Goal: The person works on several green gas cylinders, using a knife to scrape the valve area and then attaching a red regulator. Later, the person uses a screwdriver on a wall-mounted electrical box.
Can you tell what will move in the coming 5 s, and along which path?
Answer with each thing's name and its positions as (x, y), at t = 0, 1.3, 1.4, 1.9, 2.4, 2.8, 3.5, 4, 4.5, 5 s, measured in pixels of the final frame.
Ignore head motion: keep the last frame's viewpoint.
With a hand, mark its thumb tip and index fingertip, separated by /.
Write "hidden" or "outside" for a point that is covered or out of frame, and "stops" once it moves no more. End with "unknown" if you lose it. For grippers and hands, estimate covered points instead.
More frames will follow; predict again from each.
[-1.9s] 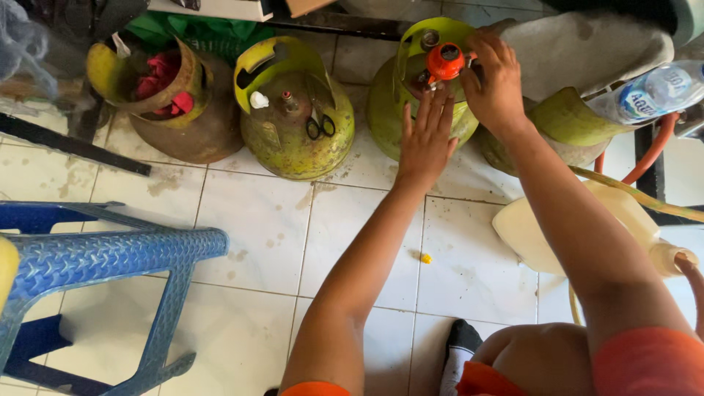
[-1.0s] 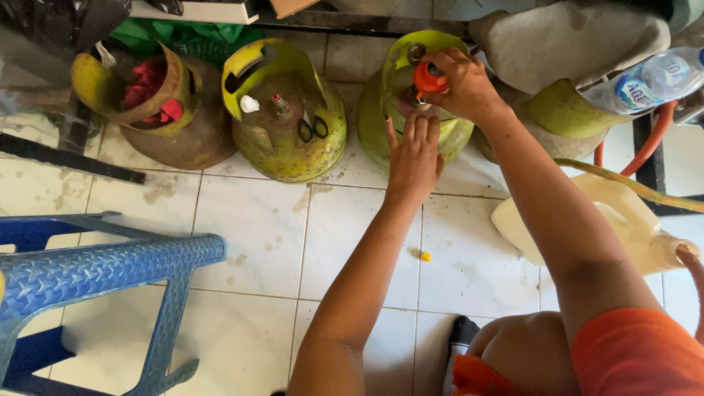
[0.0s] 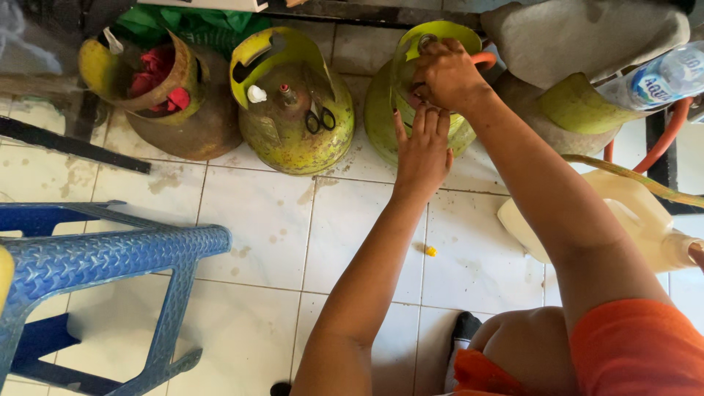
left hand: (450, 152)/(444, 106) (372, 290)/(354, 219) (361, 270)/(315, 207) (311, 230)/(272, 181) (327, 254)/(288, 201) (311, 246)/(260, 202) (340, 263)/(305, 233) outside/(356, 345) unknown
right hand: (416, 94)/(417, 82) (367, 138)/(346, 86) (329, 169)/(308, 125) (307, 173)/(256, 207) (417, 197)/(424, 107) unknown

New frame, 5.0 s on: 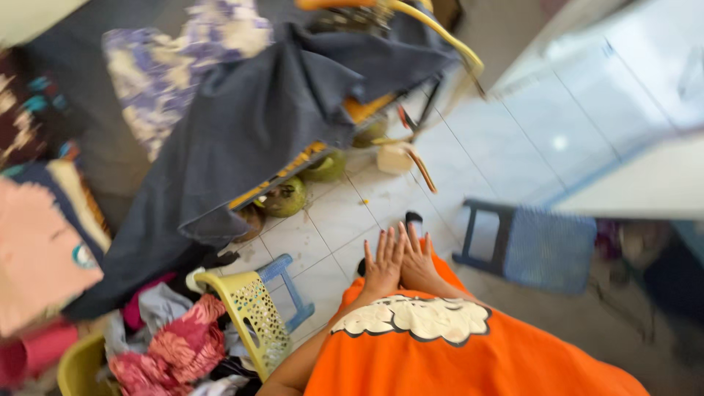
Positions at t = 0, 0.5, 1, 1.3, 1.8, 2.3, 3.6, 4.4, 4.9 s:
left hand: (398, 259)/(403, 229) (396, 309)/(413, 267) (439, 262)/(467, 244) (467, 253)/(499, 241) (509, 257)/(546, 263) (510, 259)/(549, 257) (700, 238)/outside outside outside
right hand: (390, 270)/(387, 231) (400, 286)/(413, 254) (461, 262)/(478, 239) (480, 252)/(498, 236) (526, 255)/(543, 256) (519, 262)/(550, 268) outside outside outside

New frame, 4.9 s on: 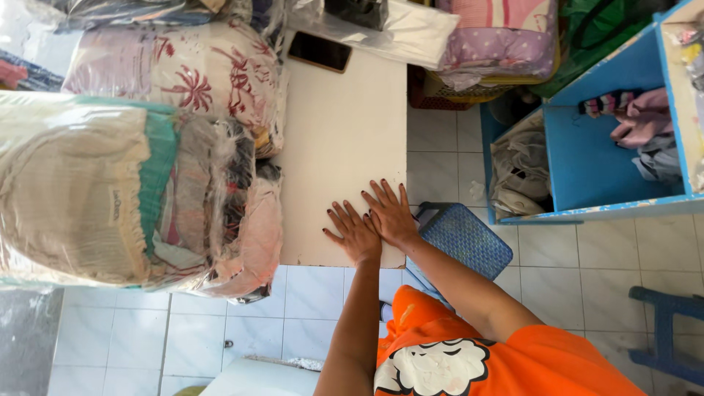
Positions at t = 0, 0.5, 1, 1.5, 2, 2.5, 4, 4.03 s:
stack of clear plastic bags: (374, 24) (374, 24) (374, 24) (374, 24) (374, 24) (374, 24) (364, 42) (364, 44)
left hand: (365, 215)/(343, 201) (363, 218)/(342, 203) (357, 217)/(334, 202) (352, 219)/(327, 205) (352, 219)/(326, 206) (353, 223)/(330, 208) (353, 225)/(331, 221) (359, 210)/(338, 204)
right hand: (370, 212)/(365, 194) (369, 214)/(362, 194) (361, 215)/(355, 192) (356, 217)/(352, 194) (354, 220)/(350, 195) (358, 219)/(354, 196) (411, 39)/(411, 27) (411, 43)/(411, 34)

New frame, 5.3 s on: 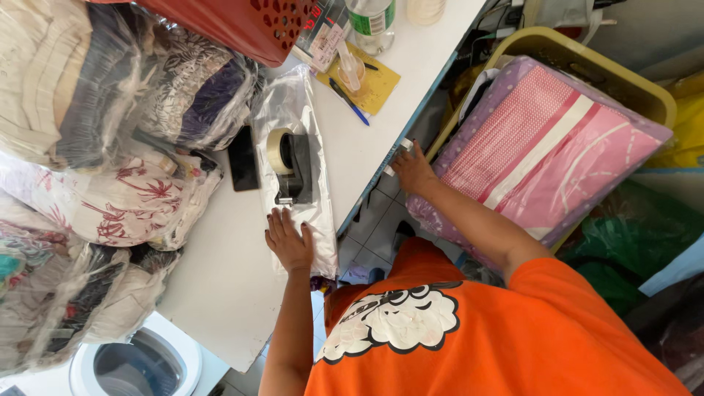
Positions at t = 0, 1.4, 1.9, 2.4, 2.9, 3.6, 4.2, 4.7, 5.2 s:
blue wooden drawer: (398, 152) (418, 158) (418, 158) (397, 162) hidden hidden hidden hidden hidden
small blue lighter: hidden hidden (404, 206) hidden hidden (259, 268) (226, 296) hidden hidden
left hand: (304, 220)/(283, 202) (310, 218)/(288, 201) (316, 217)/(294, 201) (319, 206)/(296, 191) (309, 211)/(284, 200) (282, 273)/(258, 266) (263, 285)/(238, 296) (266, 282)/(242, 308) (265, 285)/(242, 311)
right hand: (399, 181)/(387, 159) (358, 207)/(359, 190) (401, 194)/(393, 183) (388, 188)/(388, 163) (396, 203)/(385, 205) (251, 271)/(253, 267) (222, 300)/(220, 302) (214, 315)/(205, 325) (210, 319)/(205, 328)

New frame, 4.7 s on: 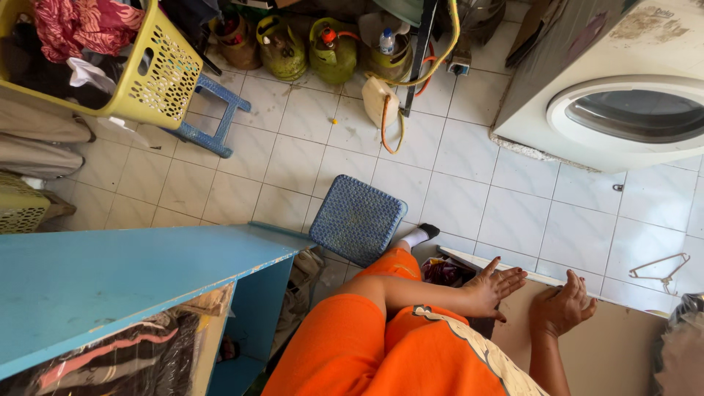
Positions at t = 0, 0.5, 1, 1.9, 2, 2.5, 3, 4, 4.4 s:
left hand: (505, 322)/(525, 280) (505, 317)/(525, 276) (505, 314)/(525, 271) (521, 317)/(534, 274) (522, 318)/(535, 276) (507, 248)/(506, 198) (438, 110)/(418, 68) (419, 99)/(379, 86) (422, 150)/(380, 155)
right hand: (561, 282)/(570, 270) (565, 280)/(568, 268) (563, 276)/(568, 263) (570, 274)/(573, 257) (564, 270)/(568, 251) (561, 237)/(565, 213) (512, 120)/(509, 91) (471, 53)/(449, 37) (459, 74)/(432, 68)

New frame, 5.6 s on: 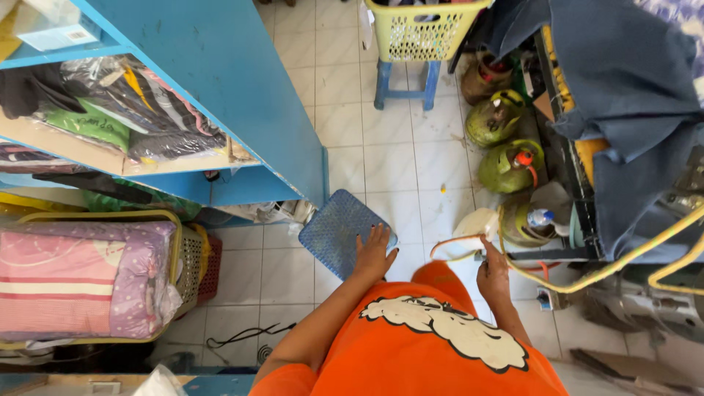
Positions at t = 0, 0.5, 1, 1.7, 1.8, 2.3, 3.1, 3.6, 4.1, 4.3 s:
left hand: (396, 253)/(388, 235) (372, 259)/(361, 232) (379, 255)/(369, 226) (410, 266)/(403, 237) (420, 261)/(415, 243) (489, 308)/(520, 283) (460, 332)/(480, 341) outside outside outside
right hand: (486, 264)/(483, 235) (477, 260)/(474, 232) (472, 268)/(469, 240) (494, 280)/(488, 253) (490, 276)/(484, 250) (499, 283)/(500, 279) (451, 382)/(460, 384) outside outside outside

